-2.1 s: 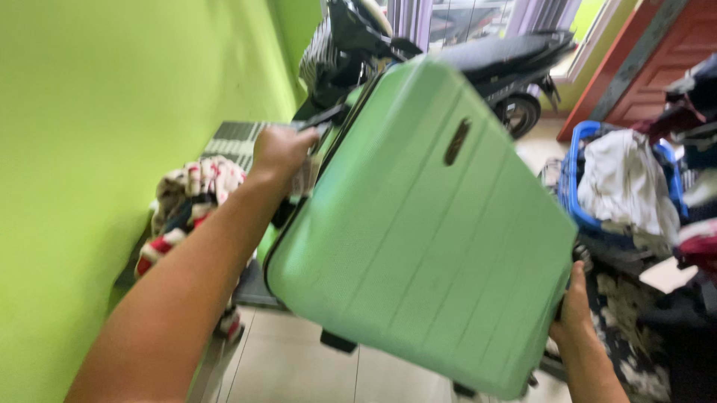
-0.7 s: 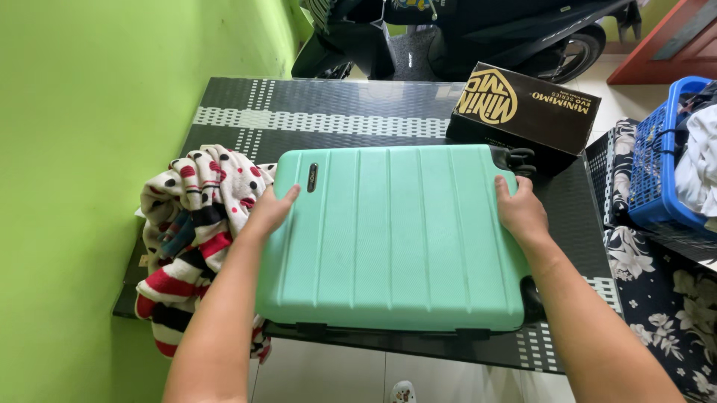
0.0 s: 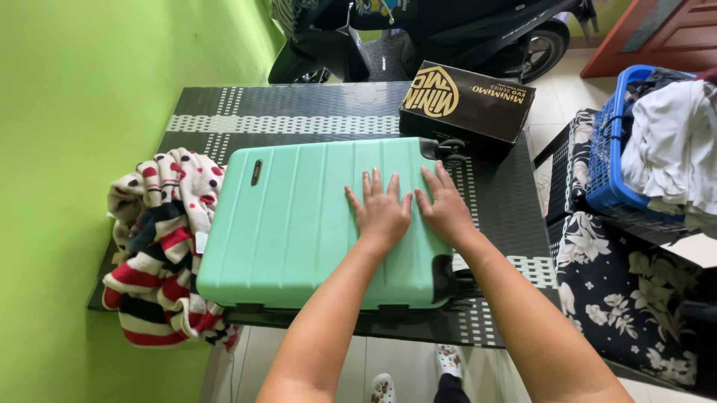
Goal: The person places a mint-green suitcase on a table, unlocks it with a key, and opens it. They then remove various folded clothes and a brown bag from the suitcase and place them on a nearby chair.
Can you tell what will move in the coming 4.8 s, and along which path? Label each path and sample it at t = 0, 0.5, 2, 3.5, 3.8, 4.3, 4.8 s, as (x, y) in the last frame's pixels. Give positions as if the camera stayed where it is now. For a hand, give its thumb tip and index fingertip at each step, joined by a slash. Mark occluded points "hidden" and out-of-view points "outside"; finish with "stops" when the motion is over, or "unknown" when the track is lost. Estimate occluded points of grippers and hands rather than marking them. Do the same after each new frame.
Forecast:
red, white and black patterned blanket: (162, 246) (162, 246) (191, 235) (165, 244) stops
left hand: (411, 196)/(393, 171) (401, 207)/(386, 183) (233, 219)/(197, 178) (464, 321)/(471, 286) (475, 325)/(469, 288) (454, 214)/(435, 179) (453, 222)/(432, 183)
right hand: (417, 193)/(424, 169) (410, 189)/(419, 171) (206, 158)/(225, 141) (485, 276)/(478, 265) (483, 266)/(477, 260) (462, 203)/(458, 192) (458, 227)/(465, 236)

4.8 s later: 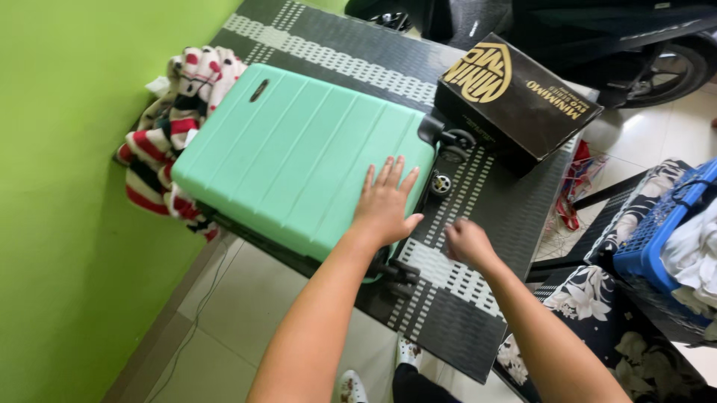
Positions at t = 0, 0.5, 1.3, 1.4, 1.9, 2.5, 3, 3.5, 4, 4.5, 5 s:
small yellow-headed key: hidden hidden hidden hidden hidden (460, 396) (496, 225) (491, 176) (485, 173) (484, 189) (468, 184)
left hand: (419, 217)/(415, 168) (393, 272)/(391, 240) (282, 393)/(279, 364) (282, 391)/(279, 360) (329, 395)/(328, 363) (376, 370)/(379, 347) (485, 227)/(486, 220) (478, 176)/(474, 175) (478, 163)/(475, 163) (451, 191)/(450, 188) (454, 173)/(451, 175)
right hand: (449, 228)/(454, 240) (435, 398)/outside outside outside outside outside/(449, 377) (499, 228)/(496, 219) (504, 159)/(499, 159) (489, 175)/(485, 174) (490, 190)/(484, 189) (470, 185)/(470, 184)

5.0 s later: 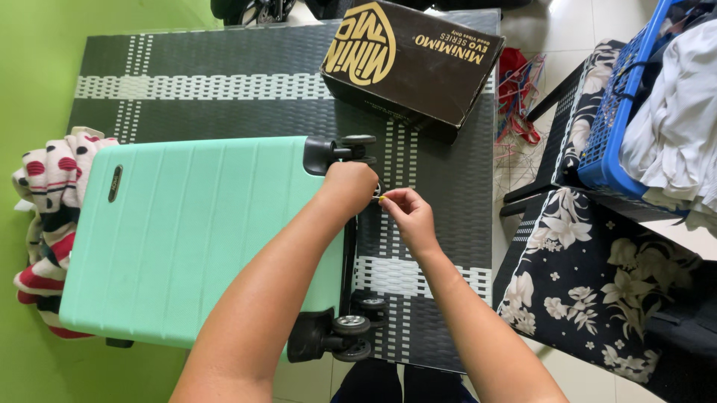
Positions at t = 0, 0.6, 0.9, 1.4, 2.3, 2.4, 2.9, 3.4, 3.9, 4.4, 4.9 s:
small yellow-headed key: (382, 199) (377, 192) (375, 193) (373, 194) (368, 198) hidden hidden hidden (390, 187) (391, 192) (374, 195)
right hand: (384, 200)/(385, 197) (380, 196)/(380, 192) (377, 196)/(378, 193) (374, 200)/(375, 194) (374, 200)/(371, 194) (372, 197)/(370, 192) (372, 196)/(369, 197) (374, 198)/(373, 197) (395, 192)/(395, 181) (384, 193)/(391, 189) (377, 195)/(377, 192)

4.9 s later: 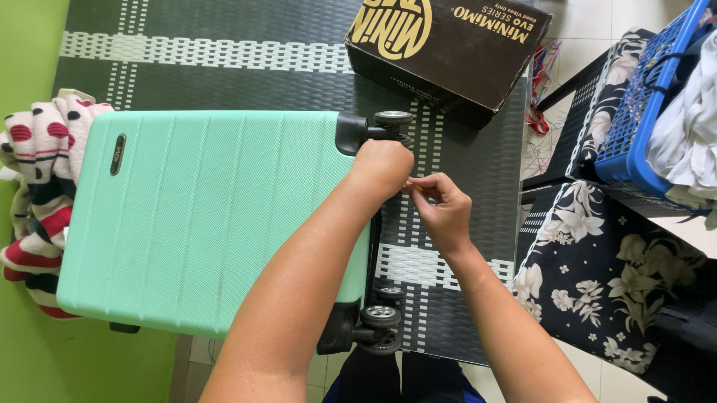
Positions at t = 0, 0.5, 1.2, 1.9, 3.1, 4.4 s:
small yellow-headed key: (410, 185) (410, 186) (410, 187) (395, 191) (397, 198) (401, 191)
left hand: (399, 177)/(395, 174) (396, 180)/(393, 177) (384, 169)/(387, 169) (381, 172)/(385, 169) (383, 178)/(388, 174) (376, 186)/(393, 190)
right hand: (412, 185)/(413, 182) (410, 183)/(413, 181) (403, 189)/(405, 190) (403, 189)/(401, 191) (399, 191)/(397, 193) (400, 195)/(400, 190)

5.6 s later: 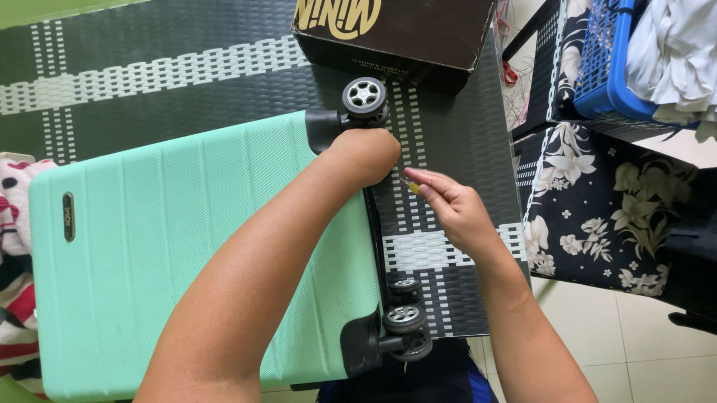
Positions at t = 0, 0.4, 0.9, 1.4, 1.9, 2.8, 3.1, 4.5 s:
small yellow-headed key: (413, 187) (427, 178) (399, 175) hidden hidden (386, 193) hidden (415, 130)
left hand: (375, 161)/(378, 165) (378, 165)/(377, 170) (381, 169)/(382, 170) (379, 174)/(376, 168) (381, 169)/(380, 165) (370, 149)/(375, 146) (355, 153)/(356, 149) (341, 149)/(332, 136)
right hand: (423, 185)/(409, 166) (420, 179)/(422, 173) (401, 181)/(402, 173) (389, 179)/(390, 174) (394, 171)/(391, 179) (370, 175)/(374, 181) (366, 160)/(370, 171) (414, 116)/(412, 127)

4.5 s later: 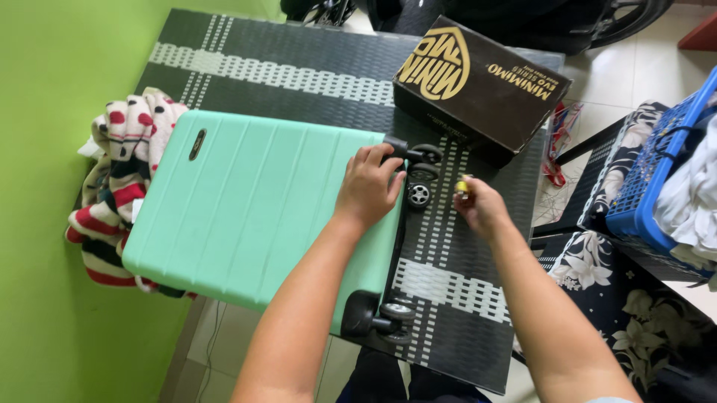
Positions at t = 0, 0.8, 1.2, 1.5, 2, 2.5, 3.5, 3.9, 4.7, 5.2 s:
mint-green suitcase: (269, 218) (269, 218) (269, 218) (269, 218) (269, 218) (269, 218) (269, 218) (269, 218) (255, 210) (262, 211)
black shoebox with gold logo: (479, 90) (516, 66) (474, 96) (490, 85) (476, 82) (475, 94) stops
small yellow-headed key: (462, 186) (578, 116) (526, 111) hidden hidden hidden hidden hidden hidden hidden
small padlock: (463, 195) (573, 125) (531, 115) hidden hidden hidden hidden hidden hidden hidden
left hand: (402, 175)/(399, 163) (496, 130)/(495, 115) (433, 94)/(388, 61) (450, 55)/(403, 22) (424, 89)/(417, 72) (353, 202)/(345, 167) (370, 143)/(361, 123) (308, 198)/(298, 168) (149, 262)/(127, 259) (137, 251)/(127, 246)
right hand: (465, 175)/(460, 183) (577, 103)/(572, 92) (516, 122)/(512, 116) (516, 118)/(515, 115) (574, 44)/(570, 37) (422, 210)/(420, 189) (418, 166)/(414, 159) (418, 178)/(408, 176) (297, 341)/(305, 294) (318, 315)/(322, 283)

